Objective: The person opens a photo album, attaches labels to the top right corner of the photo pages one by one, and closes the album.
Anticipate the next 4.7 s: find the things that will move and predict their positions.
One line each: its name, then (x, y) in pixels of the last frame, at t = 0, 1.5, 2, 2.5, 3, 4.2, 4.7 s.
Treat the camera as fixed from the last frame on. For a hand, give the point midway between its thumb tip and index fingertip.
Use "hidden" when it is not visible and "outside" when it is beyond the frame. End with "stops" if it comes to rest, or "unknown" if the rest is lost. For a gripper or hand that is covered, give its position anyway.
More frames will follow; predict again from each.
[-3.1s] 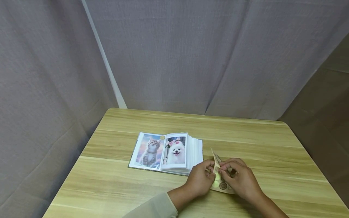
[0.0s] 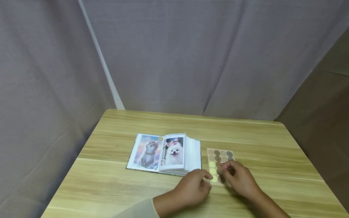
round brown sticker: (220, 167) (218, 159) (210, 152) (201, 146) (194, 143) (187, 139) (184, 138)
left hand: (216, 181) (189, 178) unknown
right hand: (228, 169) (224, 160) (215, 152) (209, 146) (203, 142) (195, 137) (193, 137)

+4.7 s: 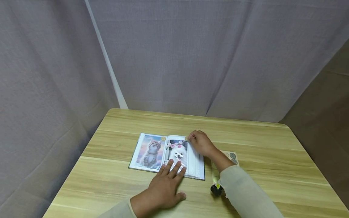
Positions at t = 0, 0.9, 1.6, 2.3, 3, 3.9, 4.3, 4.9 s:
right hand: (196, 137) (194, 139) (192, 138) (193, 148) (198, 166) (202, 168) stops

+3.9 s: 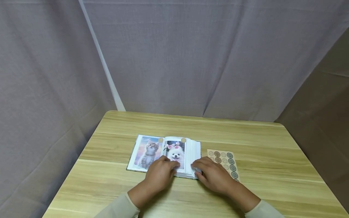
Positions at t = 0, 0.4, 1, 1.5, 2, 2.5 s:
left hand: (184, 167) (184, 168) (183, 166) (182, 164) (181, 163) (175, 160)
right hand: (199, 168) (197, 168) (197, 168) (195, 169) (193, 172) (194, 172)

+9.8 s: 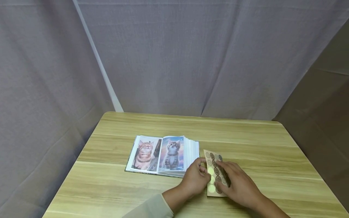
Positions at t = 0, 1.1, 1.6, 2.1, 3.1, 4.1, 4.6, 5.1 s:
round brown sticker: (209, 162) (209, 162) (209, 162) (209, 162) (209, 162) (216, 166) stops
right hand: (221, 170) (223, 164) (223, 165) (223, 164) (223, 164) (226, 168) stops

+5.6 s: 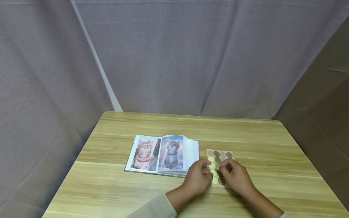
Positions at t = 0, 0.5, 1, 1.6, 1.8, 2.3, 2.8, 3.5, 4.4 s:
round brown sticker: (218, 166) (218, 162) (217, 158) (216, 158) (214, 157) (207, 155) (198, 150) (189, 146) (176, 143)
left hand: (216, 169) (217, 177) (197, 171) (180, 171) (181, 174) unknown
right hand: (226, 166) (227, 161) (225, 158) (224, 159) (223, 158) (215, 154) (206, 150) (197, 145) (184, 143)

